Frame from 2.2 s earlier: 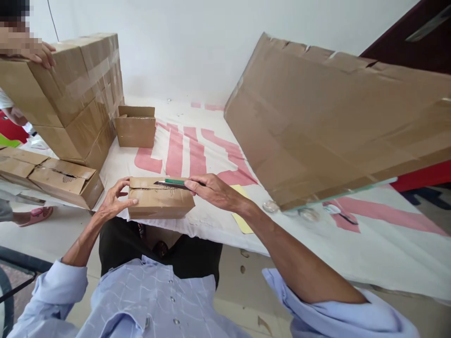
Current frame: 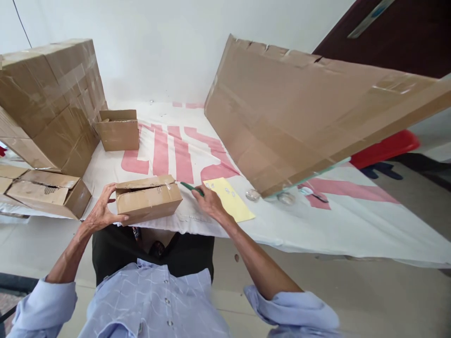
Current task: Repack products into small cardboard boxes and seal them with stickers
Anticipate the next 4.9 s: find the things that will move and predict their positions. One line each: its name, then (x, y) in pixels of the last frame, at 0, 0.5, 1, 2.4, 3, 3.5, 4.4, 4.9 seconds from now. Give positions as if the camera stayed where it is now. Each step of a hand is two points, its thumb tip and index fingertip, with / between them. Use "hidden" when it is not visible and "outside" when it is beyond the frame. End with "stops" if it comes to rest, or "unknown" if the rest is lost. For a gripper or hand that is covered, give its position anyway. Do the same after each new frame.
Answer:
small cardboard box: (148, 199) (148, 199) (146, 196) (147, 201) (151, 197) (148, 191) (152, 188) (156, 186)
green utility knife: (192, 189) (171, 180) (198, 176) hidden hidden (191, 203) stops
pink and white packet: hidden hidden hidden (144, 201) (162, 199) hidden hidden hidden
left hand: (129, 217)/(122, 188) (129, 217)/(123, 188) (129, 219)/(122, 181) (125, 227)/(114, 180) (141, 223)/(122, 182) (153, 216)/(128, 172) (157, 212)/(136, 168) (155, 210)/(133, 169)
right hand: (193, 190)/(193, 193) (175, 178)/(183, 185) (199, 183)/(201, 185) (152, 205)/(156, 208) (166, 196)/(168, 197) (141, 189)/(142, 195) (146, 187)/(152, 194) (162, 156)/(166, 162)

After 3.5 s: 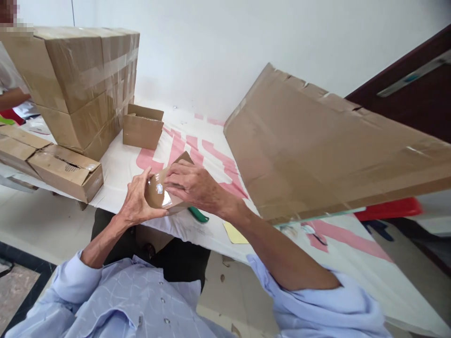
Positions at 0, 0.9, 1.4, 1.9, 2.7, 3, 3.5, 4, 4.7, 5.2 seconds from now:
small cardboard box: (169, 188) (174, 186) (176, 185) (174, 183) (171, 180) (173, 184) (170, 186) (159, 189) (155, 191) (156, 191)
pink and white packet: hidden hidden hidden hidden (186, 182) (189, 187) (177, 189) (166, 191) (153, 193) (153, 194)
right hand: (166, 184)/(164, 190) (168, 184)/(171, 192) (198, 157)/(200, 164) (253, 207)/(251, 210) (234, 196)/(230, 199) (230, 201)/(229, 208) (194, 174)/(189, 179) (201, 185)/(197, 189) (164, 195)/(162, 194) (166, 194)/(165, 194)

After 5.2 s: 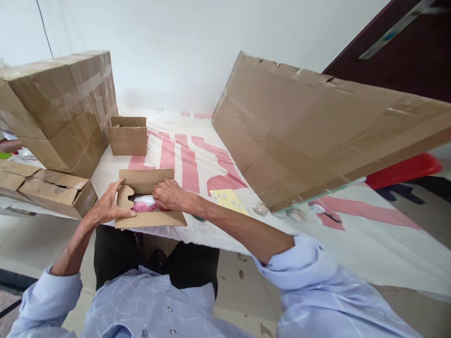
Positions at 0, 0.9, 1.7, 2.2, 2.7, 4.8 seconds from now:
small cardboard box: (148, 200) (152, 204) (148, 202) (148, 202) (148, 202) (125, 150)
pink and white packet: (146, 203) (155, 177) (143, 136) (142, 159) (145, 144) hidden
left hand: (135, 214)/(126, 179) (134, 211)/(126, 171) (131, 138)/(128, 135) (135, 159)/(133, 159) (140, 146)/(134, 141) (135, 174)/(134, 169)
right hand: (158, 201)/(158, 201) (164, 183)/(158, 174) (158, 128)/(153, 132) (150, 153)/(148, 151) (152, 141)/(151, 138) (146, 149)/(146, 148)

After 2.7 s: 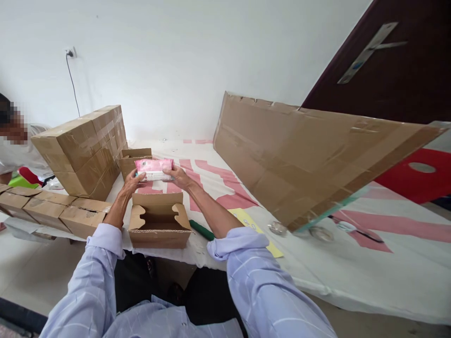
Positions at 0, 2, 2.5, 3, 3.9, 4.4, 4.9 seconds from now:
small cardboard box: (159, 223) (137, 175) (137, 166) (137, 157) stops
green utility knife: (201, 230) (201, 230) (197, 222) (198, 227) (195, 204) (156, 213) (171, 213)
small cardboard box: (86, 217) (86, 217) (86, 217) (86, 217) (161, 224) stops
left hand: (149, 172)/(144, 168) (147, 197)/(145, 193) unknown
right hand: (159, 167)/(158, 165) (155, 174)/(155, 173) (196, 233)/(195, 224) (201, 233)/(200, 231) (203, 208)/(197, 212) (162, 214)/(161, 219) (174, 213)/(181, 216)

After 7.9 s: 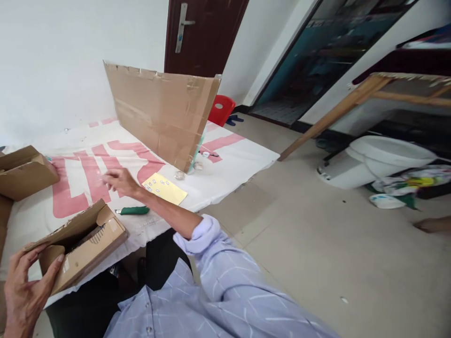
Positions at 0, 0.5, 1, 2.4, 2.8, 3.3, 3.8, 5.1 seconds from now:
small cardboard box: (79, 246) (80, 244) (86, 245) (88, 251) (83, 256) stops
cartoon-printed packet: hidden hidden hidden (88, 261) (90, 259) (65, 234) (26, 217) (61, 206)
left hand: (60, 256)/(49, 247) (60, 249)/(48, 244) (50, 257)/(52, 250) (56, 271)/(52, 245) (74, 295)/(51, 250) (44, 277)/(29, 242) (6, 241)/(1, 221) (42, 219)/(37, 215)
right hand: (103, 179)/(105, 184) (181, 173)/(179, 178) unknown

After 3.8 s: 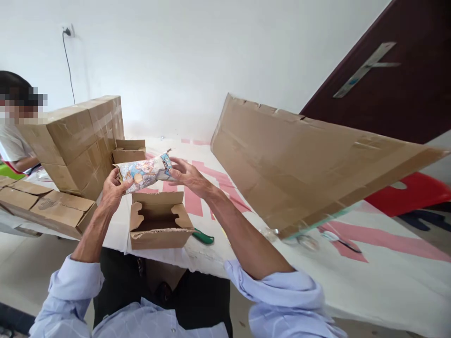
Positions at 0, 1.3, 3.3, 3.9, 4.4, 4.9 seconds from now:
green utility knife: (202, 237) (202, 237) (202, 237) (197, 228) stops
small cardboard box: (159, 222) (159, 222) (133, 169) stops
cartoon-printed packet: (144, 173) (152, 179) hidden hidden hidden hidden
small cardboard box: (63, 212) (63, 212) (63, 212) (63, 212) (70, 218) (98, 216)
left hand: (135, 179)/(129, 167) (141, 180)/(136, 176) (139, 183)/(137, 178) (106, 200)/(116, 178) (82, 217)/(88, 199) (108, 227)/(120, 201)
right hand: (164, 171)/(162, 158) (157, 176)/(161, 176) (172, 182)/(170, 179) (201, 240)/(199, 233) stops

